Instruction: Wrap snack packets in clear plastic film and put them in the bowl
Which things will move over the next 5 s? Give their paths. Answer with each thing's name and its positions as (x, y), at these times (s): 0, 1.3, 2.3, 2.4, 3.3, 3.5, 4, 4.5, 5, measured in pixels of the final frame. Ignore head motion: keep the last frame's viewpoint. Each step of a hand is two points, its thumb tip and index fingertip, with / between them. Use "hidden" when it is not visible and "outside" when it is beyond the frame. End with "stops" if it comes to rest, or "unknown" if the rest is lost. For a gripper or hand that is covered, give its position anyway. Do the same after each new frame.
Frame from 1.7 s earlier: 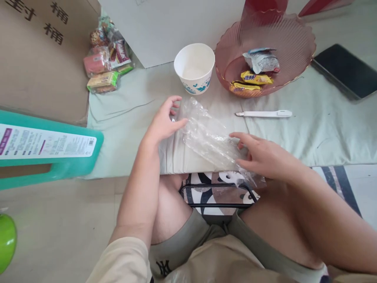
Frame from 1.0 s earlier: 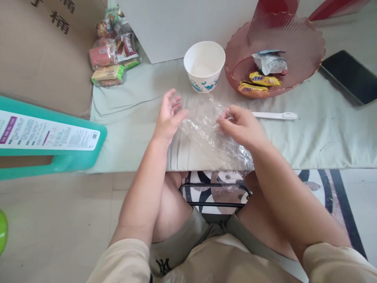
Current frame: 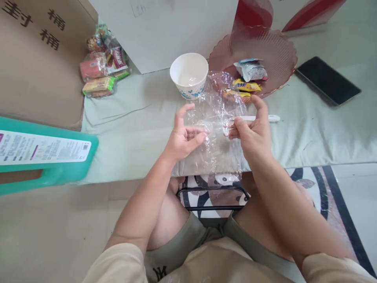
clear plastic film sheet: (215, 126) (204, 125) (204, 132) (205, 131) (209, 135) (208, 134) (209, 104) (213, 137) (204, 141)
left hand: (207, 133)/(196, 107) (188, 128)/(194, 126) (186, 112)/(183, 116) (188, 116)/(189, 116) (186, 124)/(188, 131) (190, 123)/(193, 132) (196, 127)/(190, 114) (203, 136)/(208, 131) (198, 138)/(205, 136)
right hand: (235, 116)/(245, 97) (220, 136)/(216, 120) (215, 132)/(219, 128) (215, 133)/(220, 134) (228, 130)/(231, 129) (229, 120)/(225, 119) (228, 119)/(228, 110) (214, 131)/(209, 132) (208, 151)/(203, 146)

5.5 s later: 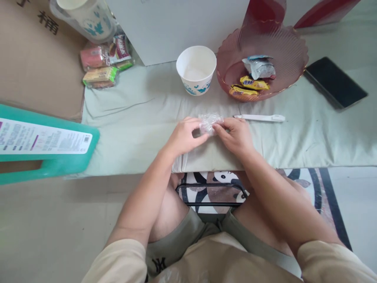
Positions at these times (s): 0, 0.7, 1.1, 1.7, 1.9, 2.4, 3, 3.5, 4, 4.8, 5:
clear plastic film sheet: (210, 125) (212, 127) (209, 128) (213, 128) (200, 112) (203, 66) hidden hidden hidden hidden hidden
wrapped yellow cracker pack: (100, 77) (100, 77) (100, 77) (100, 77) (100, 77) (100, 77) (100, 77) (100, 77) (103, 86) (106, 108) (106, 108)
wrapped pink snack pack: (94, 57) (94, 57) (94, 57) (94, 57) (94, 57) (94, 57) (94, 57) (94, 57) (93, 68) (104, 91) (104, 91)
left hand: (208, 132)/(204, 135) (206, 125)/(203, 129) (200, 130)/(204, 114) (217, 130)/(206, 128) (198, 110)/(185, 113) (195, 76)/(198, 70) (165, 84)/(166, 102) (115, 107)/(116, 120) (116, 110)/(115, 122) (107, 99)/(116, 118) (108, 96)/(119, 116)
right hand: (212, 125)/(215, 132) (217, 125)/(217, 112) (214, 130)/(215, 111) (215, 120)/(218, 126) (218, 111)/(218, 116) (217, 116)/(215, 120) (209, 118)/(209, 123) (121, 94)/(113, 86) (91, 90)/(88, 69) (106, 66)/(113, 61) (101, 64)/(104, 49)

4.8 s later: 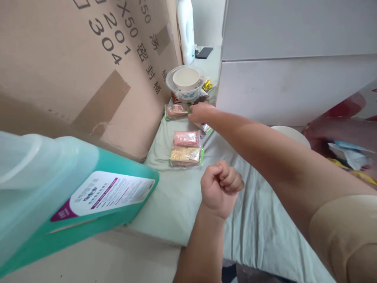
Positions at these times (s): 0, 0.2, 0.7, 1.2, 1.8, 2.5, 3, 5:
wrapped orange snack with green edges: (177, 111) (175, 110) (174, 111) (175, 110) (175, 123) (176, 125) (169, 143) hidden
nut-patterned snack packet: hidden (175, 97) (175, 97) (175, 97) (174, 108) (172, 111) (171, 130) hidden
clear plastic tub holding a paper cup: (186, 83) (186, 83) (183, 79) (181, 76) (184, 99) stops
left hand: (224, 167)/(217, 182) (224, 163)/(217, 178) (235, 166)/(226, 180) (217, 161)/(211, 176) (190, 161)/(188, 174) (188, 161)/(186, 175) (184, 159)/(183, 174) unknown
right hand: (187, 117)/(189, 112) (182, 114)/(185, 103) (176, 107)/(182, 93) (175, 106)/(181, 94) (178, 116)/(181, 109) (175, 120)/(171, 108) (173, 139)/(169, 129) (338, 239)/(342, 197)

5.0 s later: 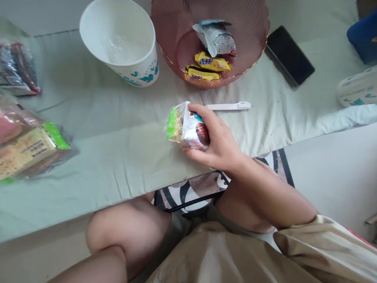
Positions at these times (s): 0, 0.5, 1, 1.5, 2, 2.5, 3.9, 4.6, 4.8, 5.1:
clear plastic film wrapper: (185, 126) (190, 124) (188, 116) (177, 120) (170, 111) (169, 131) (143, 113) (126, 109) (103, 109) (166, 119)
chocolate snack and green-edged wafer bundle: (188, 126) (192, 124) (188, 117) (180, 119) (170, 112) (169, 131) (147, 114) (131, 110) (109, 109) (168, 125)
white utility knife: (226, 106) (226, 106) (226, 106) (226, 106) (226, 106) (226, 106) (210, 130) (176, 158) (185, 151) (214, 121)
right hand: (187, 150)/(183, 108) (189, 147)/(187, 105) (187, 139)/(190, 97) (185, 142)/(190, 96) (174, 136)/(165, 116) (191, 130)/(185, 114) (205, 129)/(205, 127) (166, 158)/(173, 170) (180, 151)/(192, 165) (208, 118)/(203, 116)

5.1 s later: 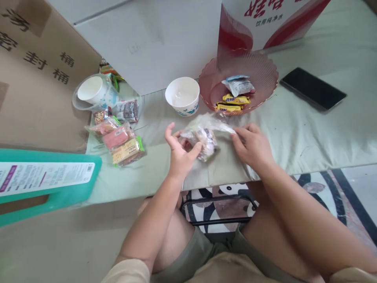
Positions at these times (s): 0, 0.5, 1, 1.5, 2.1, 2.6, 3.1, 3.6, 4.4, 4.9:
clear plastic film wrapper: (201, 134) (191, 139) (186, 143) (190, 142) (191, 148) (202, 161) (192, 164) (182, 159) (198, 165) (206, 153)
left hand: (201, 143)/(175, 125) (180, 137)/(177, 134) (163, 143)/(159, 142) (182, 150)/(180, 139) (178, 168)/(169, 177) (178, 189)/(165, 195) (176, 133)/(177, 132) (159, 131)/(152, 123) (178, 129)/(178, 125) (192, 133)/(193, 128)
right hand: (232, 135)/(228, 133) (235, 142)/(225, 128) (219, 137)/(214, 131) (228, 149)/(220, 138) (226, 154)/(227, 157) (232, 175)/(241, 181) (202, 157)/(192, 139) (205, 154)/(196, 136) (203, 146)/(198, 128) (203, 148)/(197, 127)

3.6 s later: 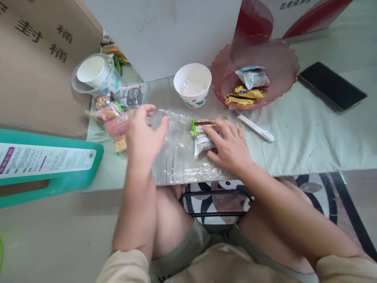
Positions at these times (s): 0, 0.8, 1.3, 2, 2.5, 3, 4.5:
clear plastic film wrapper: (188, 151) (205, 158) (213, 147) (213, 147) (213, 147) (208, 148) (210, 150)
chocolate snack and green-edged wafer bundle: (207, 135) (207, 128) (205, 127) (271, 63) (239, 76) stops
left hand: (166, 120)/(159, 111) (187, 120)/(186, 115) (200, 125)/(200, 119) (190, 122)/(197, 123) (192, 122)/(197, 121) (183, 125)/(179, 114) (186, 140)/(184, 118)
right hand: (211, 148)/(203, 128) (211, 139)/(206, 120) (210, 141)/(205, 119) (269, 75)/(262, 68) (239, 141)/(230, 135) (238, 150)/(231, 140) (225, 123)/(225, 122)

